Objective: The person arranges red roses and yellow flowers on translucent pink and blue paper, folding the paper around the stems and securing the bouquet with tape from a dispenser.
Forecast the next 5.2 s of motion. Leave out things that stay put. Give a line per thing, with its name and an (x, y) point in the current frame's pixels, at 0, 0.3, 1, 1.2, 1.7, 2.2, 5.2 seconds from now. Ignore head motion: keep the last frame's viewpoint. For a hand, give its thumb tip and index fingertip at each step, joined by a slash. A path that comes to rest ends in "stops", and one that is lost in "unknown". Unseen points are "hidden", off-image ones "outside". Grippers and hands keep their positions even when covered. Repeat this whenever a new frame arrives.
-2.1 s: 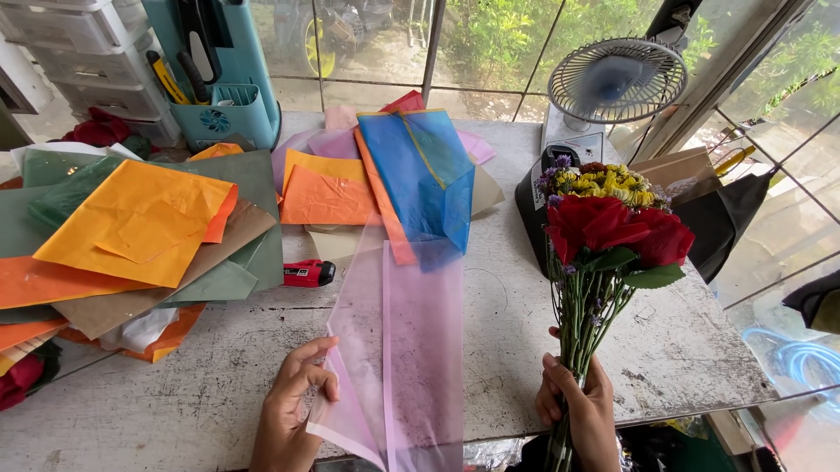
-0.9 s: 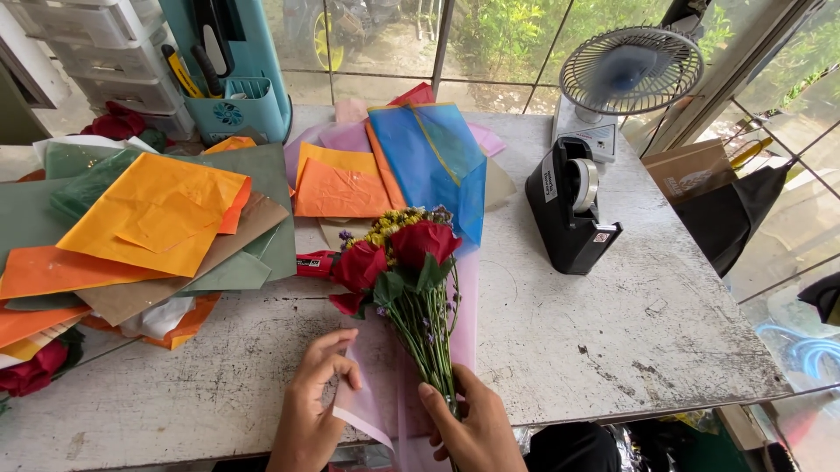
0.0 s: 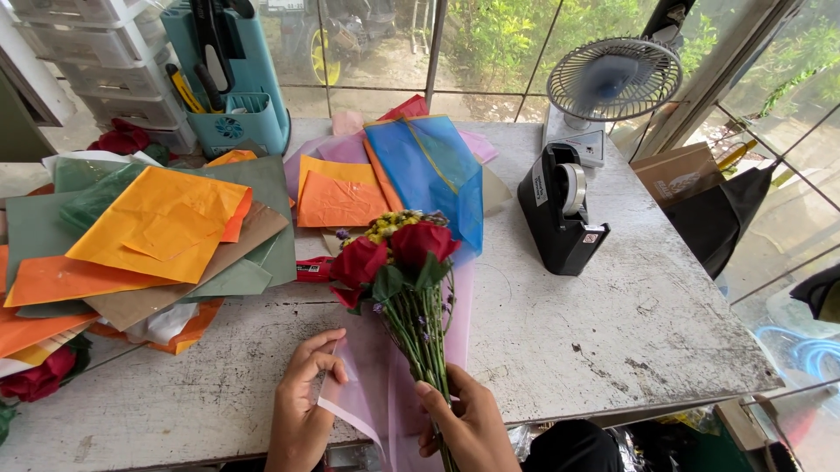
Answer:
bouquet of red roses and yellow flowers: (408, 299) (421, 282) (405, 306) (405, 308) (409, 315) stops
translucent pink wrapping paper: (396, 361) (397, 358) (398, 363) (399, 363) (404, 366) (407, 366) (413, 375)
left hand: (336, 382)/(345, 385) (334, 382)/(345, 384) (338, 382)/(346, 384) (337, 385)/(347, 381) (326, 373)/(348, 359) (400, 462)/(354, 426) unknown
right hand: (416, 382)/(418, 392) (425, 387)/(419, 390) (402, 388)/(434, 353) (400, 393)/(429, 359) (443, 414)/(450, 385) (459, 453)/(460, 440) (458, 409)/(461, 372)

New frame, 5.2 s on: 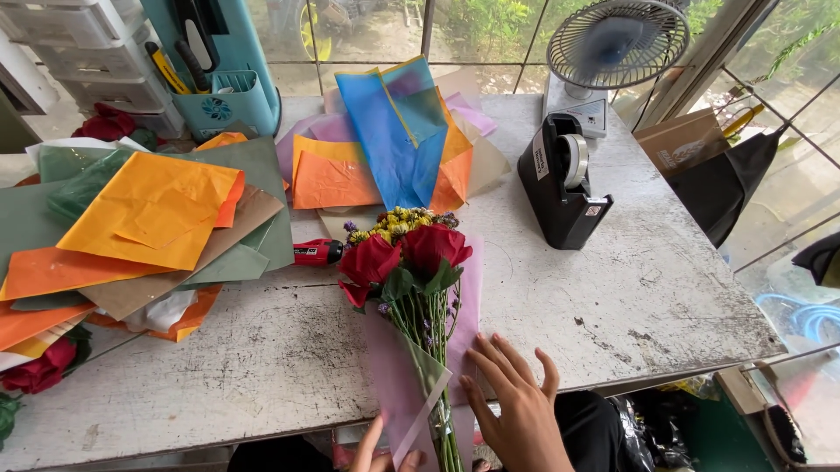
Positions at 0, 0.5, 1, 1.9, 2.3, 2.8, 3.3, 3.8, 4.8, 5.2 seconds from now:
bouquet of red roses and yellow flowers: (416, 302) (418, 308) (427, 308) (425, 272) stops
translucent pink wrapping paper: (419, 354) (419, 360) (429, 358) (420, 324) (422, 321) (422, 317) (422, 314) (421, 319) stops
right hand: (465, 385)/(466, 349) (458, 376)/(459, 332) (466, 365)/(468, 322) (456, 316)/(463, 285) (461, 363)/(457, 355) (440, 366)/(447, 380) (439, 375)/(447, 379) (435, 377)/(444, 367) (450, 365)/(453, 360) (432, 377)/(439, 364)

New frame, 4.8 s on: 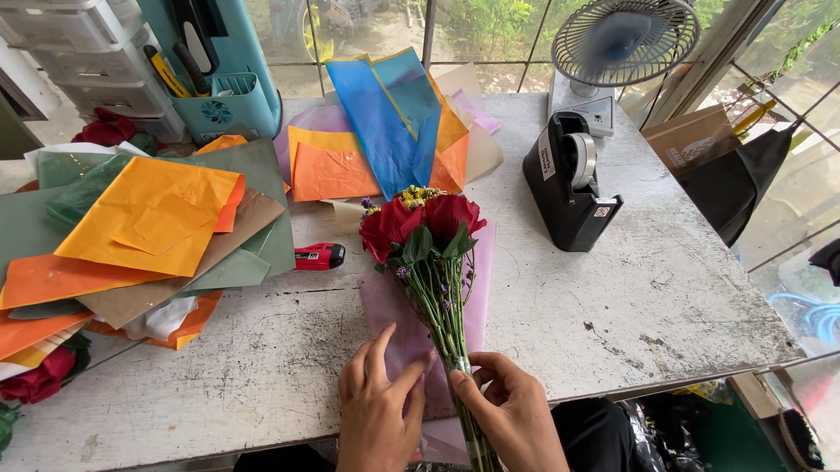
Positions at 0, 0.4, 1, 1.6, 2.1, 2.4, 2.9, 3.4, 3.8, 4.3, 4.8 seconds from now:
translucent pink wrapping paper: (421, 329) (424, 328) (426, 332) (429, 329) (436, 330) (438, 329) stops
left hand: (419, 383)/(430, 359) (415, 387)/(420, 363) (401, 391)/(379, 357) (416, 382)/(390, 361) (430, 379)/(413, 364) (439, 379)/(427, 364) (436, 380)/(429, 369) (437, 387)/(435, 360) (422, 378)/(446, 346) (420, 374)/(454, 369) (408, 373)/(449, 372)
right hand: (454, 374)/(458, 368) (436, 386)/(443, 372) (437, 394)/(449, 368) (438, 395)/(451, 368) (440, 394)/(450, 367) (445, 393)/(449, 367) (445, 389)/(449, 369) (457, 377)/(448, 366) (452, 382)/(448, 370) (501, 392)/(490, 399) (461, 408)/(462, 406)

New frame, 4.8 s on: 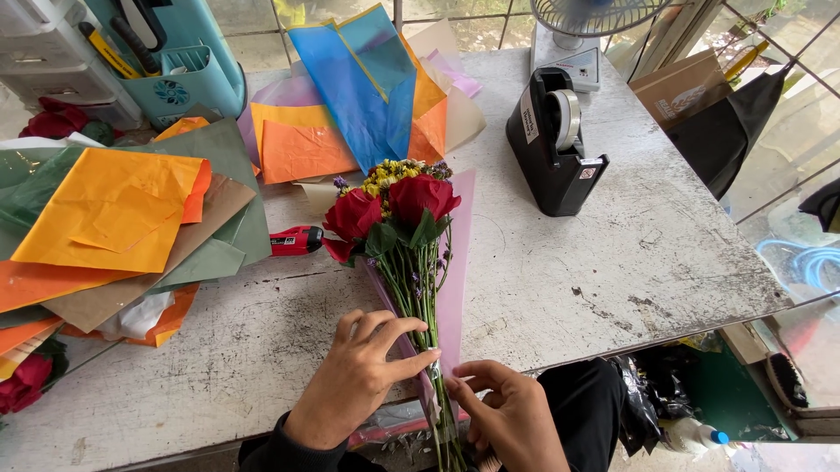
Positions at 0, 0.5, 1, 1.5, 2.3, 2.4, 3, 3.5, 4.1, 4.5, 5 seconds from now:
bouquet of red roses and yellow flowers: (404, 254) (404, 258) (405, 259) (403, 262) (409, 273) (409, 277) (422, 277) (430, 274) (429, 279) (427, 282) (438, 265)
translucent pink wrapping paper: (423, 303) (417, 307) (419, 308) (421, 306) (439, 295) (439, 299) (455, 294) (464, 290) (463, 293) (460, 297) (474, 265)
left hand: (393, 354)/(434, 350) (393, 355)/(434, 348) (407, 356)/(442, 347) (413, 350)/(448, 333) (467, 367)/(476, 367) (475, 363)/(483, 364) (516, 354)/(510, 347) (524, 341)/(523, 337) (524, 339)/(521, 342) (517, 334)/(524, 337) (555, 305)/(554, 287)
right hand: (448, 384)/(449, 382) (443, 381)/(438, 375) (448, 377)/(441, 372) (437, 395)/(447, 372) (488, 397)/(493, 379) (496, 397)/(501, 377) (534, 376)/(539, 367) (557, 369)/(552, 344) (564, 369)/(558, 345) (548, 369)/(556, 341) (572, 313)/(575, 293)

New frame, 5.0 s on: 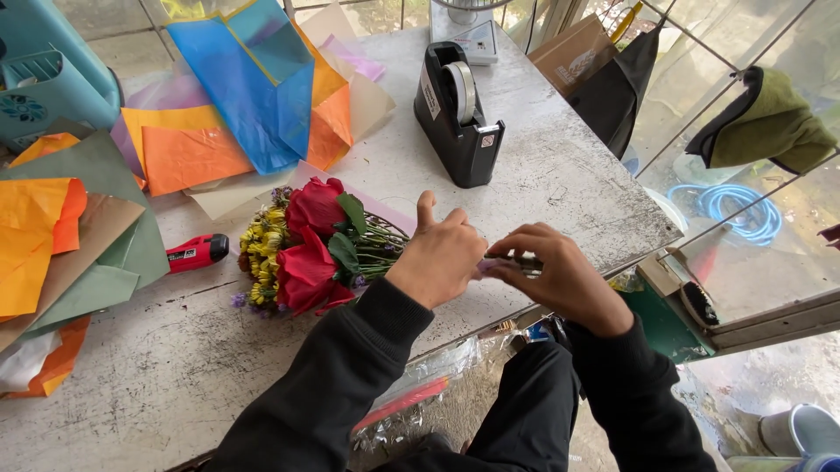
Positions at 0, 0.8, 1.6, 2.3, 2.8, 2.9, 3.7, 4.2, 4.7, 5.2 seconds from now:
bouquet of red roses and yellow flowers: (354, 252) (387, 220) (383, 220) (374, 215) (370, 212) (371, 213) (366, 212) stops
translucent pink wrapping paper: (391, 245) (424, 212) (416, 205) (403, 196) (399, 191) (400, 192) (394, 189) (387, 183) stops
piece of clear tape: hidden (480, 115) (500, 123) (530, 250) (520, 256) (519, 256) (513, 254) (506, 233) (497, 212) (498, 203)
left hand: (476, 272)/(473, 255) (496, 223)/(490, 210) (494, 216)/(487, 201) (494, 207)/(485, 194) stops
right hand: (486, 275)/(488, 256) (487, 115)/(494, 121) (508, 122)/(509, 137) (533, 238)/(526, 245) (523, 247)/(518, 250) (522, 247)/(517, 250) (514, 244)/(509, 250) (507, 223)/(505, 240) (496, 205)/(492, 215) (495, 197)/(489, 185)

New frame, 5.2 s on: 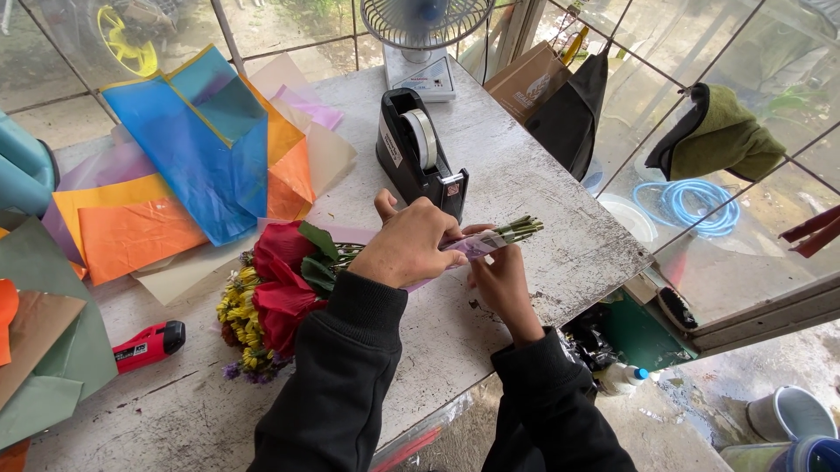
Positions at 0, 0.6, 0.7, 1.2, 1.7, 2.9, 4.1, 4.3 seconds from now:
right hand: (467, 247)/(460, 235) (470, 216)/(462, 221) (472, 215)/(459, 221) (465, 217)/(454, 224) (462, 232)/(451, 227) (482, 233)/(466, 210) (553, 199)/(529, 190) (517, 241)/(495, 237)

